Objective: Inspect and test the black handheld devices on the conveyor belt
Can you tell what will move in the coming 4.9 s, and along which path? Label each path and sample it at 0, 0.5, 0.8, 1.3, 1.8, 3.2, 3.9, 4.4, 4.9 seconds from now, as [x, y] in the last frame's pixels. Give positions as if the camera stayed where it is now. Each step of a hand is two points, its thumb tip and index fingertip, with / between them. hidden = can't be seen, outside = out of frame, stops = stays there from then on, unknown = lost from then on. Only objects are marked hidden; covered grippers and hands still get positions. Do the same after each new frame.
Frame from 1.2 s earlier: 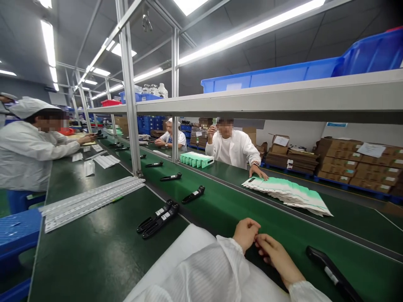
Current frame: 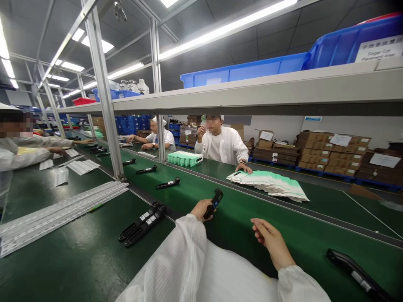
black handheld device: [213, 204] [251, 213] [254, 205] [271, 214] [265, 221] [262, 224] [267, 228] [383, 282] [383, 282]
black handheld device: [168, 184] [168, 184] [168, 184] [168, 184] [168, 184] [217, 200] [250, 218] [255, 218] [251, 207]
left hand: [211, 204]/[214, 201] [235, 204]/[247, 209] [245, 212]/[243, 206] [256, 221]/[250, 205] [221, 202]/[227, 206] [211, 207]/[212, 200] [237, 206]/[250, 211] [239, 207]/[250, 211] [251, 217]/[243, 203]
right hand: [254, 220]/[251, 222] [259, 216]/[256, 216] [263, 212]/[255, 212] [259, 213]/[250, 209] [259, 216]/[251, 214] [260, 215]/[252, 215] [264, 230]/[262, 224] [244, 228]/[242, 221] [255, 218]/[252, 223]

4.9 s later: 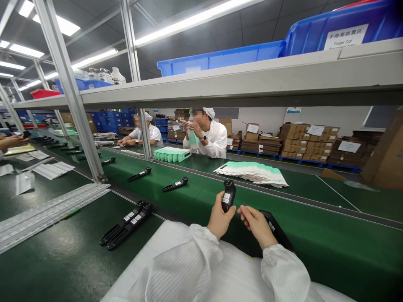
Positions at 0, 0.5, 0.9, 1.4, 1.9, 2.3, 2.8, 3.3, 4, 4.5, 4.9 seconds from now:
black handheld device: [227, 198] [243, 206] [239, 215] [246, 215] [384, 269] stops
black handheld device: [175, 185] [175, 185] [175, 185] [175, 185] [206, 193] [219, 201] [231, 196] [243, 203] [238, 215] stops
black handheld device: [139, 174] [139, 174] [139, 174] [139, 174] [139, 174] [139, 174] [139, 174] [139, 174] [139, 174] [194, 190] [217, 197]
left hand: [236, 207]/[229, 194] [240, 209]/[235, 195] [215, 194]/[217, 196] [216, 200]/[218, 200] [204, 201]/[202, 192] [216, 197]/[223, 199] [231, 202]/[232, 197] [242, 209]/[237, 196] [214, 199]/[215, 196] [194, 197]/[193, 193] [212, 195]/[217, 196]
right hand: [240, 207]/[237, 212] [244, 203]/[237, 204] [244, 205]/[237, 208] [246, 217]/[245, 214] [238, 217]/[234, 206] [243, 207]/[242, 203] [247, 202]/[241, 201] [247, 201]/[239, 201] [245, 204]/[236, 206] stops

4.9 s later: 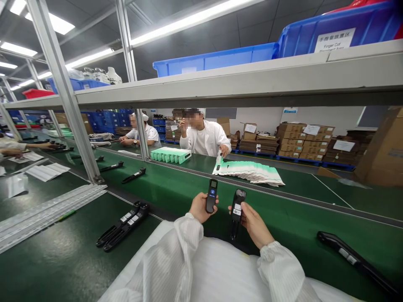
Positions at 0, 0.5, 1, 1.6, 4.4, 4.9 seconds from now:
black handheld device: [237, 213] [246, 213] [258, 219] [276, 230] hidden hidden
black handheld device: [212, 196] [226, 209] [234, 201] [232, 210] hidden hidden
left hand: [209, 194]/[215, 195] [223, 196]/[235, 203] [239, 210]/[233, 196] [217, 196]/[222, 201] [258, 246]/[259, 244] unknown
right hand: [242, 202]/[235, 203] [244, 215]/[243, 212] [244, 199]/[235, 199] [240, 203]/[235, 203] unknown

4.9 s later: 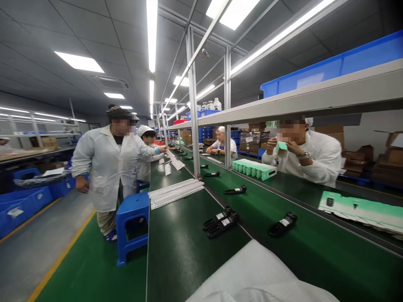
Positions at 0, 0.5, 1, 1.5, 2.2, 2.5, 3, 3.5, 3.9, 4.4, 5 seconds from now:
black handheld device: [282, 224] [282, 224] [341, 237] outside hidden hidden hidden outside outside hidden hidden
black handheld device: [236, 190] [236, 190] [236, 190] [236, 190] [236, 190] [236, 190] [285, 214] [350, 253] [377, 276] [392, 262] outside

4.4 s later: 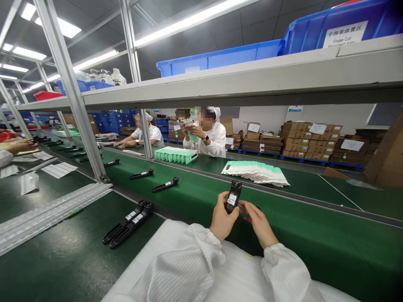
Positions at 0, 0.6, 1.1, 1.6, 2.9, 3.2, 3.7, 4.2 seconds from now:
black handheld device: [275, 219] [362, 256] stops
black handheld device: [232, 198] [238, 211] [241, 221] [248, 215] [288, 236] stops
black handheld device: [165, 185] [165, 185] [165, 185] [165, 185] [220, 204] [227, 199] [239, 202] [237, 210]
left hand: [237, 208]/[231, 195] [216, 193]/[221, 196] [210, 194]/[215, 196] [217, 198]/[217, 198] [221, 195]/[231, 197] [226, 198]/[231, 199] [240, 213]/[236, 196] [220, 195]/[221, 190]
right hand: [246, 203]/[239, 202] [245, 203]/[238, 204] [242, 206]/[238, 213] [249, 218]/[247, 213] [243, 206]/[240, 205] [244, 205]/[240, 204] [245, 201]/[238, 199] [244, 203]/[238, 203]

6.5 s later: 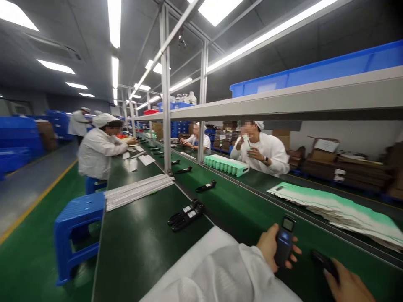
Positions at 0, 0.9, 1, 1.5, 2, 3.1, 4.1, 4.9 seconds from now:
black handheld device: [326, 265] outside outside outside outside outside outside hidden
black handheld device: [285, 242] [308, 235] [314, 240] [315, 254] [321, 270] [365, 298] stops
black handheld device: [206, 186] [206, 186] [206, 186] [206, 186] [206, 186] [206, 186] [286, 231] [318, 239]
left hand: [272, 225]/[297, 242] [314, 254]/[302, 228] [318, 258]/[306, 230] [278, 218]/[283, 223] [278, 220]/[283, 227] [294, 243]/[297, 246] [278, 217]/[293, 227] [319, 254]/[308, 231]
right hand: [327, 263]/[323, 255] [327, 243]/[311, 237] [329, 243]/[310, 236] [321, 244]/[309, 243] [319, 247]/[309, 254] [293, 267]/[286, 272] [309, 248]/[302, 249] [324, 241]/[309, 234]

